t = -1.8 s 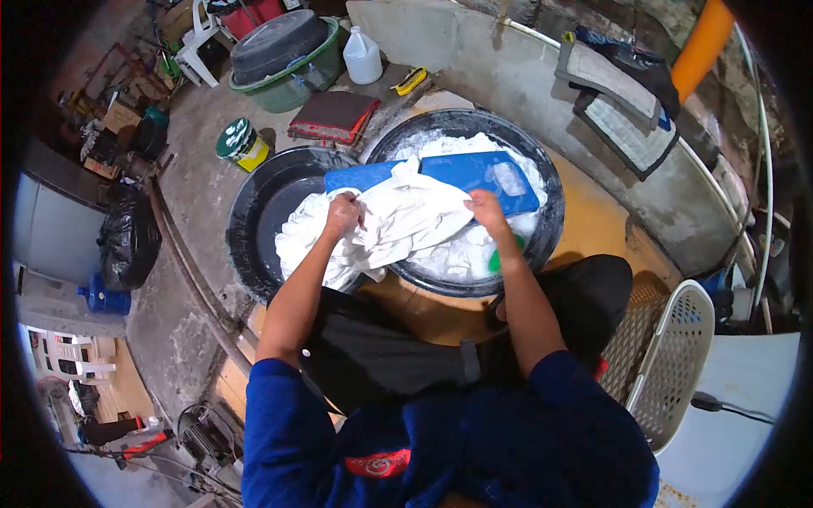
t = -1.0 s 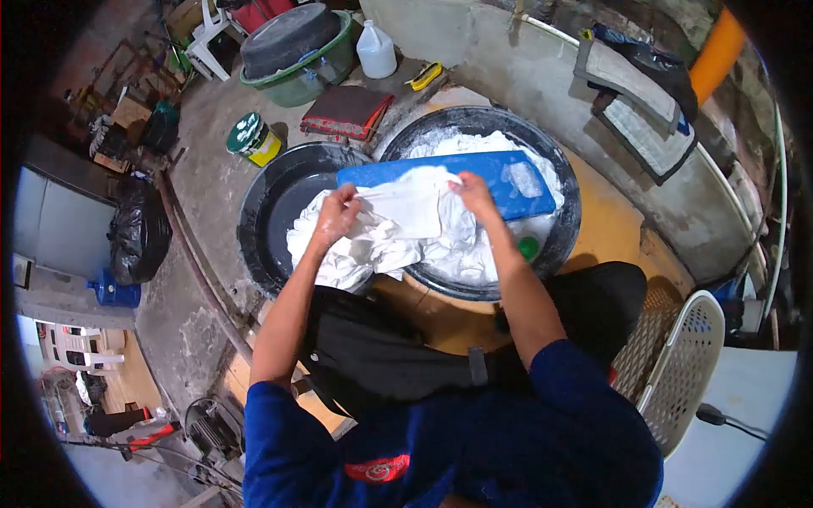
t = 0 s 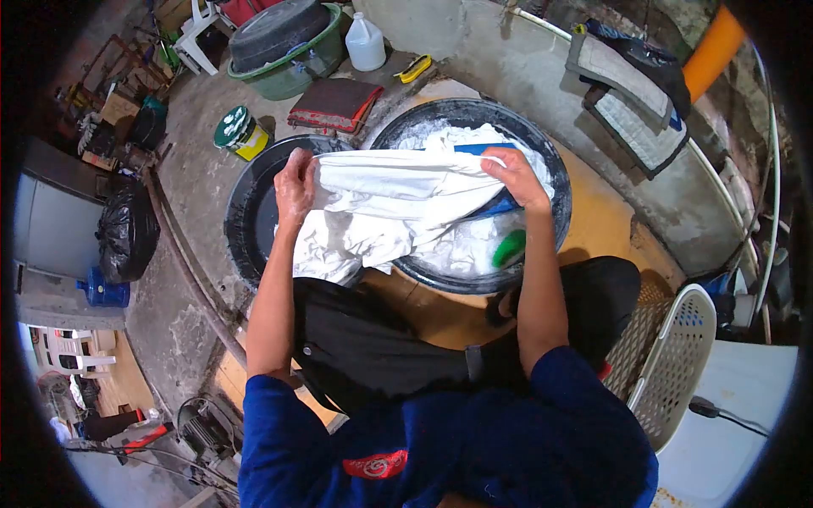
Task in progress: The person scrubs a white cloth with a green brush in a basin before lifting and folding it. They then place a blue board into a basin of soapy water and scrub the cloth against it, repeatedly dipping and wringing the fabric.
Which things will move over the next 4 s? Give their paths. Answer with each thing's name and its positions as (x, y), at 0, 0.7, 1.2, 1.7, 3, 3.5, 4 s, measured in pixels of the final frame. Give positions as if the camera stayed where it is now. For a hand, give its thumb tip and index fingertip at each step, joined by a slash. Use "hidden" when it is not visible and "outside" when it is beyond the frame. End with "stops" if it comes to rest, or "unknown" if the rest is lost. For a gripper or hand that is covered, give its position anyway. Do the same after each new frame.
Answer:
white cloth garment: (396, 197) (402, 187) (305, 180) (278, 144) (377, 183) (385, 182) (371, 199)
left hand: (312, 161)/(308, 159) (302, 177)/(305, 169) (184, 85)/(196, 78) outside (291, 137)/(286, 145) (337, 241)/(329, 222) (235, 228)/(235, 225)
right hand: (482, 165)/(479, 165) (527, 141)/(532, 138) (368, 191)/(364, 175) (328, 161)/(318, 154) (376, 238)/(374, 231) (381, 204)/(384, 200) (360, 259)/(362, 256)

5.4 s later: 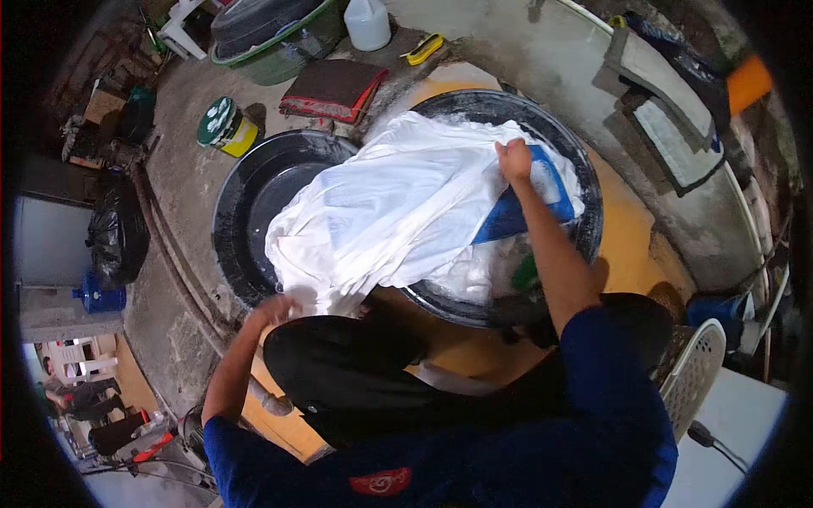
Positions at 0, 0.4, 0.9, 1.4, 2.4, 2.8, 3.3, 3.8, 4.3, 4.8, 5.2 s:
white cloth garment: (387, 206) (400, 204) (411, 213) (410, 204) (412, 210) (404, 208) (412, 205) (413, 202) (414, 211) (414, 211) (406, 206)
green scrub brush: (525, 272) (525, 272) (525, 272) (525, 272) (525, 272) (464, 256) (359, 230) (397, 205) (490, 189) (517, 189) (513, 168)
left hand: (295, 308)/(299, 300) (318, 197)/(308, 200) (341, 184)/(339, 172) (426, 276)/(435, 257) (398, 243)/(399, 230) (351, 220)/(332, 226) (348, 223)/(340, 226) (348, 223)/(344, 227) (350, 220)/(345, 226) (350, 220)/(338, 227) (350, 220)/(346, 225)
right hand: (496, 149)/(508, 149) (475, 204)/(488, 206) (524, 214)/(530, 218) (497, 172)/(506, 167) (530, 214)/(534, 212) (513, 284)/(512, 269) (379, 234)/(368, 212) (413, 219)/(402, 199) (473, 202)/(474, 181) (501, 201)/(503, 184) (491, 180)/(496, 163)

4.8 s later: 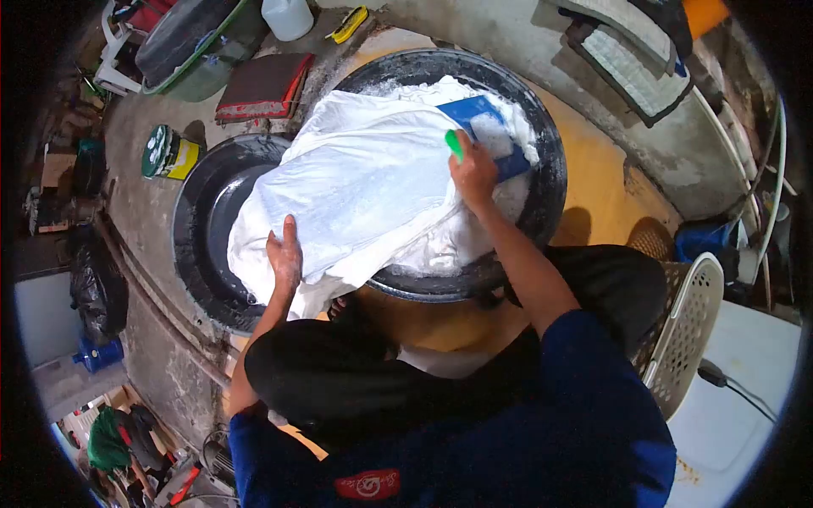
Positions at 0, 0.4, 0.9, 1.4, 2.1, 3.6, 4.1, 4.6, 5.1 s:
white cloth garment: (356, 193) (344, 189) (345, 192) (352, 189) (348, 194) (352, 189) (350, 189) (348, 209) (309, 216)
green scrub brush: (455, 146) (443, 123) (393, 121) (310, 188) (431, 125) (312, 167) (367, 150) (435, 125) (471, 121)
left hand: (289, 218)/(284, 227) (289, 218)/(289, 223) (290, 218)/(286, 231) (288, 218)/(289, 225) (291, 220)/(291, 231) (287, 225)/(288, 233) (285, 225)/(288, 231) (299, 241)/(287, 222) (285, 221)/(287, 232)
right hand: (445, 163)/(443, 144) (429, 143)/(431, 122) (400, 139)/(399, 128) (345, 183)/(338, 168) (415, 148)/(418, 131) (345, 171)/(336, 151) (375, 167)/(374, 145) (440, 133)/(446, 120) (476, 122)/(487, 102)

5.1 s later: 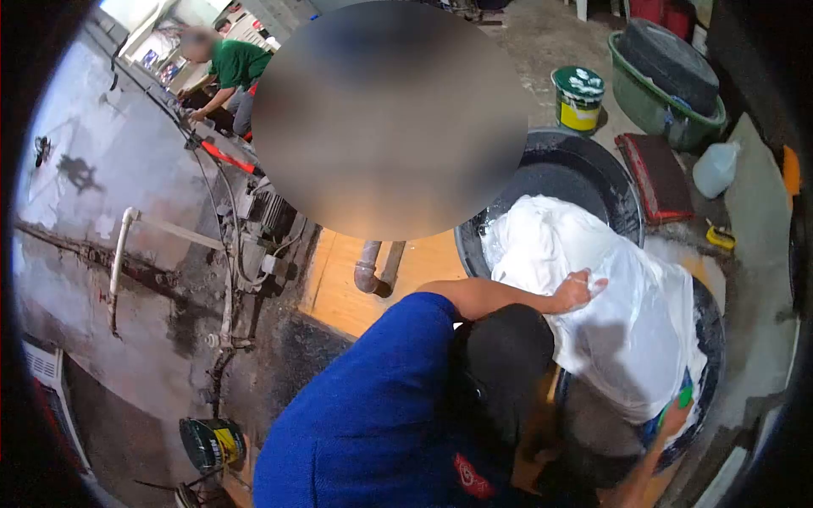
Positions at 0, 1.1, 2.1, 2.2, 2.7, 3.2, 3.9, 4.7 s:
white cloth garment: (610, 302) (629, 323) (607, 310) (605, 314) (604, 293) (608, 301) (625, 324) (626, 320)
green scrub brush: (685, 399) (623, 306) (684, 350) (693, 370) (676, 339) (635, 317) (674, 391) (620, 299)
left hand: (606, 283)/(585, 277) (601, 285)/(592, 278) (576, 294)/(593, 280) (584, 298)/(596, 280) (608, 282)/(585, 272) (607, 285)/(584, 270) (608, 283)/(580, 264) (587, 273)/(583, 271)
right hand: (679, 397)/(692, 398) (631, 325)/(644, 310) (669, 340)/(679, 335) (686, 358)/(692, 354) (670, 336)/(681, 328) (633, 320)/(649, 310) (678, 407)/(689, 395) (614, 309)/(626, 292)

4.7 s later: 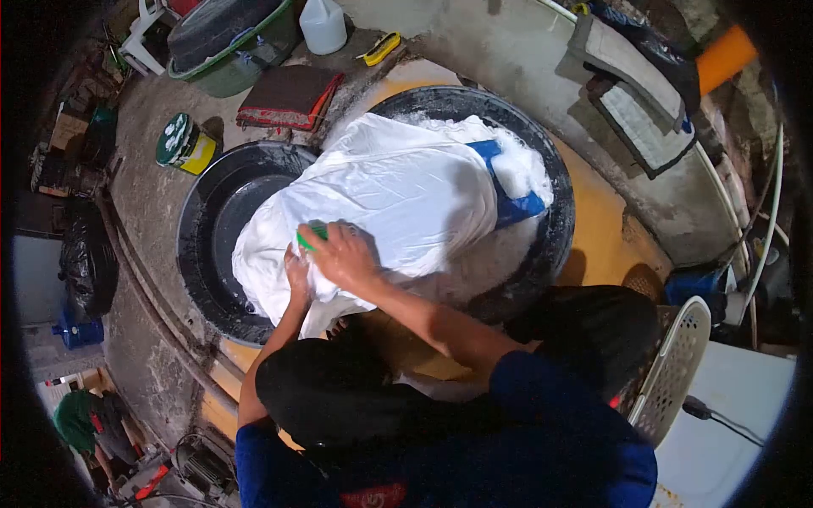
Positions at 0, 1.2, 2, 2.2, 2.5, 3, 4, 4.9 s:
green scrub brush: (314, 236) (377, 183) (444, 153) (325, 201) (477, 140) (492, 134) (527, 207) (475, 280)
left hand: (298, 244)/(303, 240) (303, 236)/(306, 242) (306, 237)/(305, 238) (296, 248)/(306, 248) (306, 241)/(305, 238) (288, 223)/(271, 222) (272, 185)/(266, 169) (293, 168)/(276, 160)
right hand: (323, 246)/(309, 227) (390, 190)/(382, 175) (446, 163)/(446, 151) (340, 211)/(325, 195) (464, 135)/(473, 126) (484, 129)/(497, 115) (517, 210)/(529, 196) (491, 285)/(480, 266)

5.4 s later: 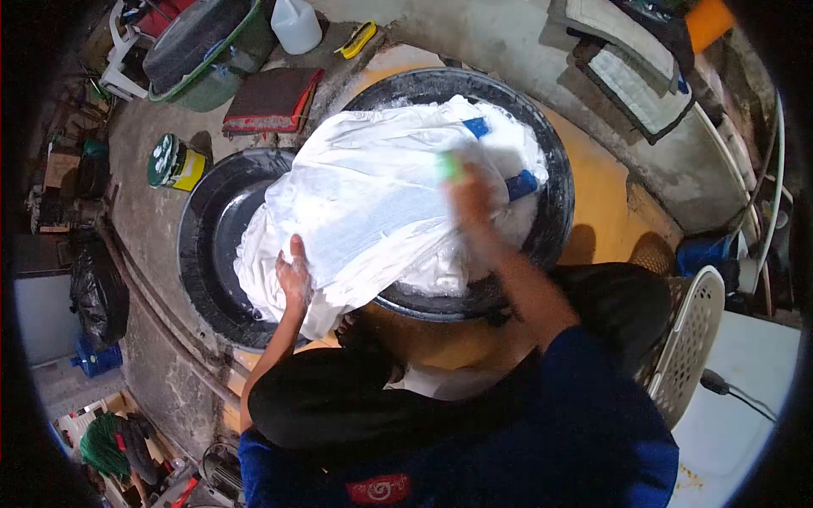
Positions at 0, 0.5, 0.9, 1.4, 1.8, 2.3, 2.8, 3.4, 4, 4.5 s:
green scrub brush: (451, 168) (485, 159) (467, 151) (456, 130) (468, 134) (438, 158) (342, 197) (374, 177) (478, 149) (498, 150)
left hand: (293, 240)/(293, 248) (297, 238)/(288, 251) (296, 244)/(292, 255) (299, 241)/(297, 262) (298, 241)/(301, 253) (300, 246)/(305, 254) (301, 242)/(304, 256) (302, 249)/(305, 252) (368, 277)/(369, 263) (343, 295)/(348, 281)
right hand: (446, 173)/(445, 153) (468, 171)/(471, 150) (458, 159)/(467, 139) (436, 150)/(436, 135) (428, 156)/(428, 138) (437, 176)/(438, 159) (356, 204)/(347, 184) (384, 180)/(377, 167) (471, 148)/(488, 145) (494, 143)/(507, 133)

